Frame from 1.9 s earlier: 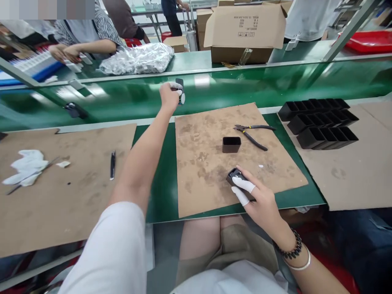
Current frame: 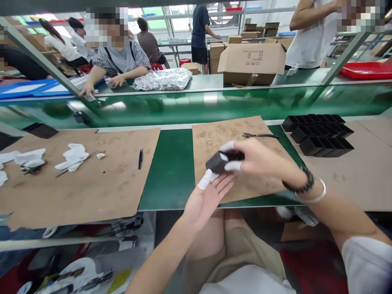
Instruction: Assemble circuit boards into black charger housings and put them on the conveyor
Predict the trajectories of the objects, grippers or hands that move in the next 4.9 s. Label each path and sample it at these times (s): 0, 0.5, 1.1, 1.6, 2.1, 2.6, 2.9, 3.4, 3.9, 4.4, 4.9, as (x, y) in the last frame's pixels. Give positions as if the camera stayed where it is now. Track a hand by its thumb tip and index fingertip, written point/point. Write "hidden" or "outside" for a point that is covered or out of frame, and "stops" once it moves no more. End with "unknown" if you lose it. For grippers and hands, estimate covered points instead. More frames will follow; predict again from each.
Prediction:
assembled black charger: (219, 161) (220, 110) (170, 133) stops
circuit board with plug cap: (215, 168) (215, 168) (212, 170) (201, 164) (198, 161) (226, 221) (231, 226) (233, 225) (234, 224) (230, 225) (227, 206)
black charger housing: (241, 148) (241, 148) (226, 193) (207, 201) (207, 196) (216, 205) (219, 208) (222, 208) (222, 210) (222, 210) (221, 199)
left hand: (214, 168)/(223, 166) (218, 186)/(219, 179) (228, 199)/(217, 177) (211, 213)/(196, 194) (211, 218)/(191, 192) (227, 235)/(204, 200) (231, 240)/(207, 204) (240, 250)/(214, 208) (239, 249)/(215, 206) (229, 237)/(214, 207) (232, 225)/(215, 190)
right hand: (227, 158)/(217, 152) (220, 114)/(219, 106) (215, 174)/(220, 173) (211, 171)/(202, 162) (201, 175)/(201, 169) (227, 249)/(222, 213) (228, 255)/(228, 216) (234, 254)/(232, 215) (232, 251)/(232, 214) (229, 245)/(226, 218) (229, 234)/(222, 194)

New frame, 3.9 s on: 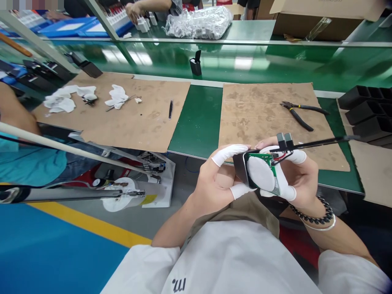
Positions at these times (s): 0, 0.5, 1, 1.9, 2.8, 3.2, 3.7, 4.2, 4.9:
circuit board with plug cap: (262, 172) (258, 172) (253, 162) (259, 145) (274, 133) (265, 147) hidden hidden (267, 149)
black charger housing: (243, 168) (243, 167) (245, 161) (254, 150) (266, 140) (262, 151) (262, 155) (259, 157) (261, 153)
left hand: (264, 192)/(250, 149) (255, 182)/(249, 150) (255, 177)/(243, 146) (253, 157)/(254, 137) (233, 155)/(232, 143) (231, 154)/(231, 144) (264, 166)/(259, 139) (280, 165)/(258, 140) (257, 160)/(263, 139)
right hand: (258, 190)/(268, 159) (254, 186)/(259, 162) (250, 183)/(253, 146) (260, 152)/(263, 138) (255, 146)/(256, 137) (260, 151)/(259, 142) (260, 152)/(265, 150) (263, 152)/(252, 154) (264, 157)/(268, 151)

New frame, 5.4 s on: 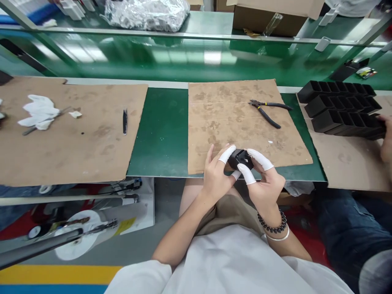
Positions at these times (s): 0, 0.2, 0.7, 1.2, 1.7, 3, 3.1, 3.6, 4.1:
circuit board with plug cap: (244, 157) (246, 157) (242, 174) (239, 175) (238, 176) (232, 163) (218, 147) (200, 131) (198, 129)
black charger housing: (239, 160) (240, 161) (235, 172) (233, 173) (233, 174) (229, 163) (222, 157) (202, 144) (205, 144)
left hand: (236, 165)/(237, 146) (237, 168)/(238, 148) (241, 186)/(243, 159) (240, 186)/(243, 161) (241, 187)/(242, 161) (238, 181)/(231, 149) (225, 167)/(224, 144) (190, 137)/(217, 140) (197, 137)/(214, 142)
right hand: (240, 165)/(248, 151) (244, 162)/(250, 149) (253, 138)/(251, 134) (259, 117)/(269, 101) (261, 121)/(268, 103) (261, 121)/(269, 102) stops

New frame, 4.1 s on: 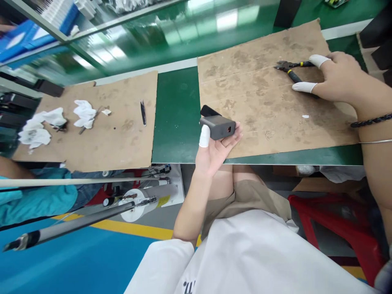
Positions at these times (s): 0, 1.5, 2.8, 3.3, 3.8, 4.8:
circuit board with plug cap: (208, 111) (249, 126) hidden hidden hidden hidden
black charger housing: (219, 127) (241, 134) hidden (199, 140) (198, 139) (199, 144)
black and yellow cutting pliers: (293, 70) (277, 140) hidden hidden hidden (288, 85)
circuit board with plug cap: (334, 2) (334, 2) (334, 2) (334, 2) (334, 2) (178, 11)
left hand: (208, 120)/(229, 124) (246, 140)/(236, 117) unknown
right hand: (290, 86)/(307, 60) (289, 154)/(278, 133) unknown

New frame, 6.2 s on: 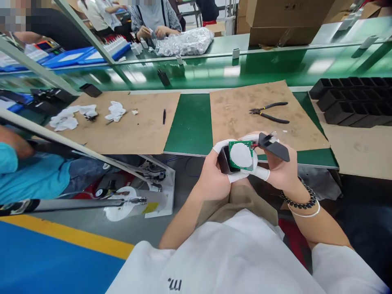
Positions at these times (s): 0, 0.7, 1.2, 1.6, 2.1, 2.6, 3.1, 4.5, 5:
black charger housing: (225, 159) (224, 167) (223, 168) (226, 169) (227, 166) (228, 166) (230, 167) (242, 139) (246, 132)
circuit board with plug cap: (241, 155) (243, 167) (243, 169) (241, 173) (238, 168) (239, 166) (240, 167) (246, 142) (256, 136)
left hand: (259, 173)/(238, 143) (256, 193)/(241, 148) (254, 189)/(241, 152) (249, 203)/(244, 152) (253, 190)/(243, 151) (252, 186)/(240, 151) (253, 185)/(242, 152) (247, 144)/(243, 132) (221, 147)/(216, 136)
right hand: (238, 170)/(244, 148) (243, 182)/(245, 155) (245, 178)/(238, 159) (249, 181)/(240, 158) (246, 170)/(240, 157) (246, 169)/(250, 164) (241, 172)/(243, 162) (248, 139)/(241, 137) (244, 138)/(242, 132)

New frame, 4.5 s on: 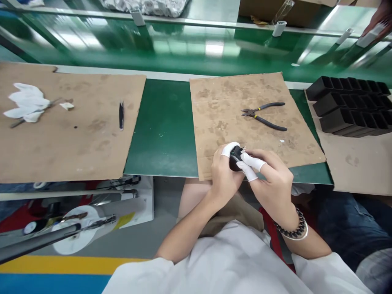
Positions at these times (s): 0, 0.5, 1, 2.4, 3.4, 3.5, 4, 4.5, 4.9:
black charger housing: (236, 158) (244, 154) (234, 160) (230, 171) (219, 173) (219, 173) (218, 172) (220, 169) (237, 149)
circuit board with plug cap: (239, 155) (252, 150) (238, 157) (234, 167) (219, 172) (219, 172) (219, 172) (221, 170) hidden
left hand: (242, 161)/(238, 146) (208, 164)/(201, 150) (219, 169)/(211, 149) (219, 175)/(228, 154) (232, 188)/(225, 155) (228, 187)/(222, 155) (227, 185)/(224, 153) (228, 189)/(220, 151) (222, 173)/(218, 148)
right hand: (245, 162)/(236, 160) (240, 160)/(238, 155) (231, 166)/(232, 159) (232, 175)/(235, 171) (218, 191)/(226, 157) (216, 192)/(220, 157) (213, 186)/(215, 155) (214, 185)/(225, 152) (251, 144)/(228, 149)

